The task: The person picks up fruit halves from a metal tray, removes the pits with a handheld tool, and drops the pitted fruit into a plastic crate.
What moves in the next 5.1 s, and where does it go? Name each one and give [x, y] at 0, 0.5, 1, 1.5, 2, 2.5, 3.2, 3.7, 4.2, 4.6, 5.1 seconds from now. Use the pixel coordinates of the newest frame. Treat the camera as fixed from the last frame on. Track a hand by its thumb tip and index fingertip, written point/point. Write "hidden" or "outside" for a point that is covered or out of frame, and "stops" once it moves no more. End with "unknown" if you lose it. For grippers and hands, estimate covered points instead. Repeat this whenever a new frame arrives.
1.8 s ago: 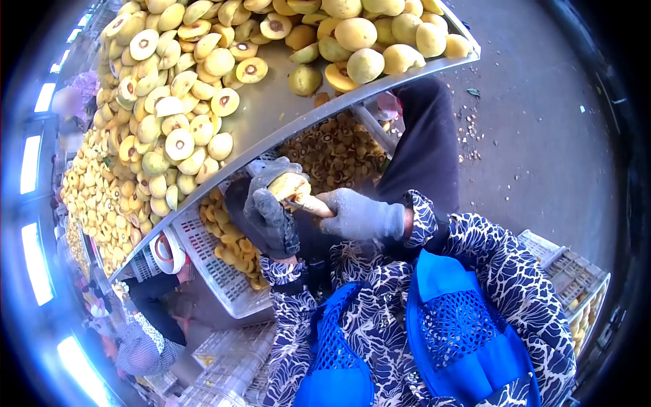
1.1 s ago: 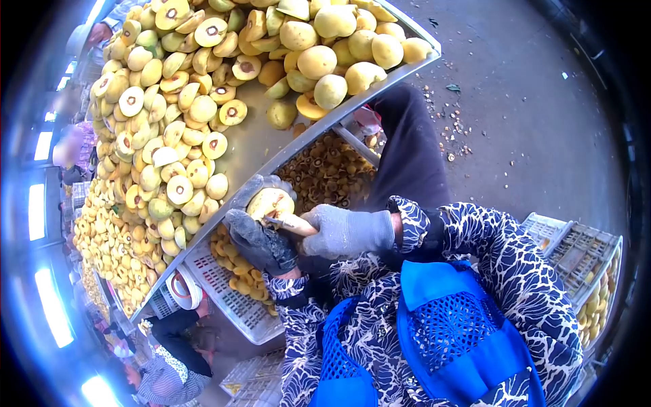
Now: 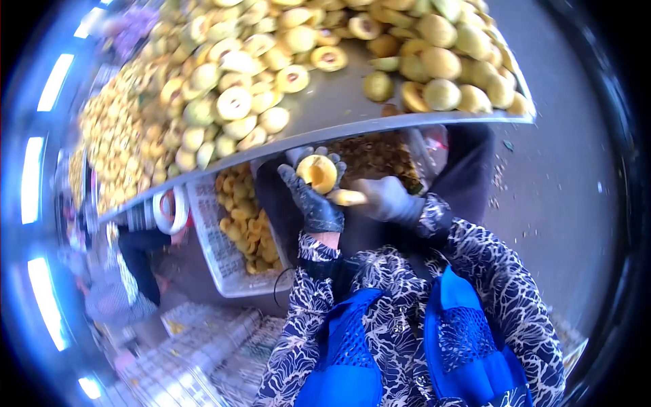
wooden-handled pitting knife: [347, 197] [379, 183] [410, 169] [401, 177] [410, 123] [361, 177] [364, 191] [371, 205] [405, 161] [413, 166] [426, 167]
yellow peach half: [292, 78] [292, 78] [297, 96] [302, 115] [344, 126] [331, 162] [350, 172] [369, 185] [302, 186] hidden hidden
yellow peach half: [329, 58] [329, 58] [329, 58] [329, 58] [329, 58] [329, 58] [329, 58] [329, 58] [329, 58] [329, 58] [319, 80]
left hand: [276, 171]/[308, 152] [229, 249]/[228, 243] [298, 80]/[299, 61] [309, 125]/[310, 103] [332, 112]/[339, 101] [286, 155]/[329, 133] [313, 153]/[352, 148] [351, 187]/[371, 170] [258, 184]/[290, 158] [296, 98]/[288, 83] [326, 80]/[316, 67]
right hand: [355, 202]/[359, 192] [391, 142]/[393, 148] [399, 178]/[402, 185] [397, 192]/[396, 192] [394, 142]/[387, 134] [358, 194]/[368, 178] [363, 213]/[366, 197] [370, 224]/[365, 217] [391, 171]/[389, 175] [402, 176]/[400, 179] [412, 179]/[409, 183]

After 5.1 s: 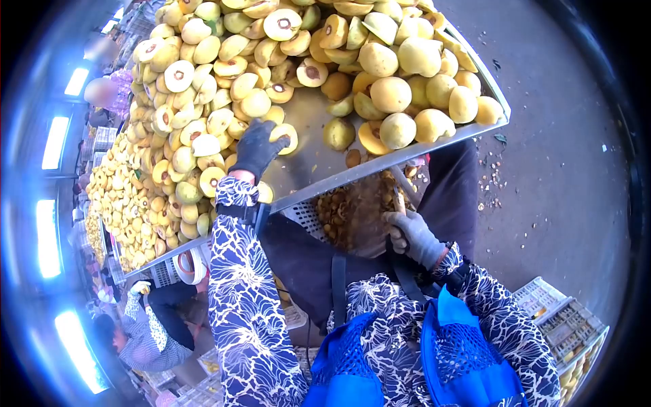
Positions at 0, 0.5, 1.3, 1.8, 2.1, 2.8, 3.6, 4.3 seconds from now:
wooden-handled pitting knife: [400, 202] [339, 184] [331, 237] [346, 250] [344, 251] [336, 241] [409, 116] [386, 177]
yellow peach half: [284, 138] [307, 194] [301, 245] [321, 248] [322, 251] [297, 231] [265, 276] hidden
left hand: [289, 139]/[277, 127] [303, 192]/[304, 181] [269, 249]/[294, 221] [295, 239]/[317, 224] [292, 257]/[323, 225] [258, 235]/[295, 208] [240, 278]/[252, 259] [230, 255]/[217, 246]
right hand: [387, 218]/[386, 222] [329, 204]/[334, 182] [332, 251]/[340, 239] [348, 274]/[350, 271] [350, 271]/[347, 261] [335, 252]/[332, 245] [411, 141]/[403, 109] [376, 194]/[373, 169]

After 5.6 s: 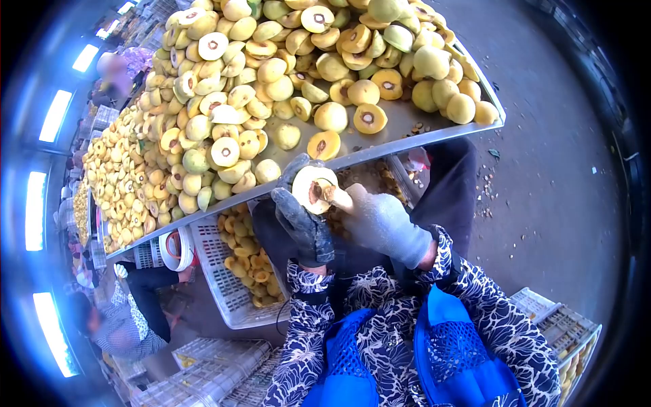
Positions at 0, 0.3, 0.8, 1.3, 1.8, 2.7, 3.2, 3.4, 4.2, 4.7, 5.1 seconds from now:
wooden-handled pitting knife: [339, 198] [342, 200] [334, 198] [339, 205] [340, 198] [347, 203] [345, 196] [339, 192] [341, 195] [343, 192] [353, 206]
yellow peach half: [314, 188] [320, 189] [319, 184] [324, 189] [332, 182] [339, 187] [339, 175] [335, 172] [332, 182] [337, 177] [358, 184]
left hand: [290, 187]/[309, 163] [287, 191]/[309, 167] [309, 180]/[304, 166] [317, 188]/[302, 168] [325, 180]/[317, 165] [325, 184]/[326, 165] [326, 177]/[320, 155] [325, 171]/[318, 153] [325, 180]/[318, 162] [325, 172]/[326, 153] [339, 182]/[353, 160]
right hand: [337, 221]/[348, 203] [341, 222]/[353, 205] [338, 216]/[346, 205] [338, 223]/[346, 209] [340, 219]/[343, 214] [350, 226]/[356, 213] [344, 219]/[340, 214] [339, 215]/[338, 210] [343, 216]/[350, 207] [345, 214]/[350, 211] [354, 234]/[353, 226]

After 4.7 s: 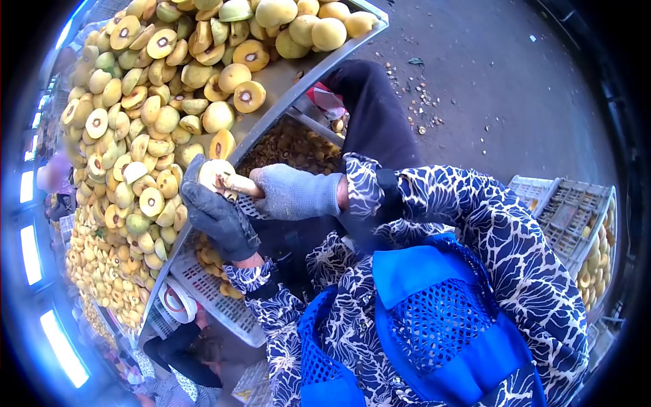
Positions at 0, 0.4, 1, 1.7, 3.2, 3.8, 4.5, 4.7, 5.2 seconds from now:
wooden-handled pitting knife: [241, 184] [250, 193] [259, 204] hidden hidden hidden [319, 192] [329, 166] [248, 122]
yellow peach half: [217, 177] [222, 176] [224, 195] [215, 258] [262, 311] [261, 317] hidden hidden hidden
yellow peach half: [222, 144] [222, 144] [222, 144] [222, 144] [222, 144] [222, 144] [222, 144] [214, 149] [204, 158]
left hand: [197, 181]/[199, 161] [191, 190]/[214, 154] [186, 215]/[216, 176] [196, 277]/[203, 248] [252, 318]/[255, 307] [251, 326]/[254, 317] [188, 196]/[175, 188] [219, 152]/[202, 146] [202, 162]/[193, 151]
right hand: [251, 204]/[260, 197] [263, 220]/[262, 212] [274, 217]/[273, 200] [287, 165]/[286, 160] [277, 150]/[276, 141] [294, 141]/[291, 136] [329, 207]/[327, 195] [336, 185]/[336, 179] [247, 154]/[251, 133]

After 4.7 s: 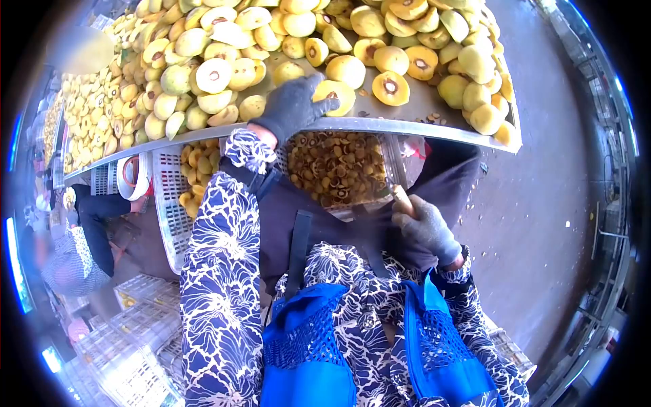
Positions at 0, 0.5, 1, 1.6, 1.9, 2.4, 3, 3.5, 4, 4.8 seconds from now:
wooden-handled pitting knife: [402, 199] [405, 124] [344, 166] [340, 183] [350, 192] [341, 195] [341, 197] [344, 194] [333, 193] [375, 166]
yellow peach half: [334, 98] [350, 111] [312, 153] [317, 176] [330, 190] [332, 181] [349, 181] [353, 183] [342, 176] [193, 199]
left hand: [333, 103]/[318, 81] [342, 110]/[333, 87] [256, 157]/[296, 119] [261, 161]/[316, 139] [306, 150]/[341, 163] [314, 179]/[319, 142] [324, 166]/[346, 157] [337, 177]/[349, 153] [299, 157]/[331, 144] [181, 198]/[181, 191]
right hand: [396, 218]/[397, 211] [385, 147]/[395, 131] [334, 186]/[346, 165] [341, 205]/[357, 194] [353, 217]/[363, 201] [337, 214]/[331, 212] [347, 220]/[346, 208] [351, 218]/[350, 207] [340, 212]/[347, 198] [367, 178]/[369, 186]

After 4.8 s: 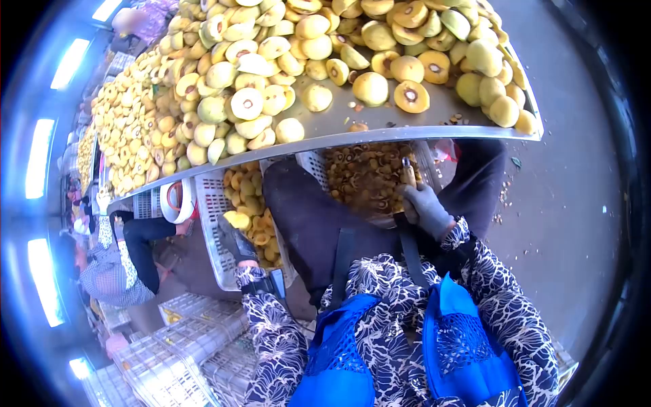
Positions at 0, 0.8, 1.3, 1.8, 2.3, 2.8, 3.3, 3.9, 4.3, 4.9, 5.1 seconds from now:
wooden-handled pitting knife: [408, 175] [392, 177] [360, 176] [363, 182] [374, 192] [382, 202] [382, 197] [377, 188] [366, 194] [395, 164] [404, 167]
greenish-yellow peach half: [317, 98] [318, 122] [341, 164] [354, 165] [354, 171] [366, 183] [374, 173] [369, 164] [349, 168] [304, 177] [268, 204]
left hand: [225, 218]/[225, 212] [331, 125]/[321, 105] [309, 159]/[342, 136] [334, 161]/[349, 142] [322, 165]/[352, 141] [333, 167]/[373, 162] [360, 158]/[376, 150] [332, 153]/[373, 144] [337, 158]/[354, 148] [272, 173]/[308, 161] [234, 204]/[266, 183]
right hand: [401, 188]/[404, 196] [391, 198]/[398, 191] [361, 194]/[375, 187] [365, 204]/[374, 194] [372, 214]/[378, 202] [387, 223]/[388, 207] [387, 220]/[390, 204] [383, 208]/[394, 193] [376, 195]/[377, 183] [384, 179]/[388, 162] [399, 181]/[402, 168]

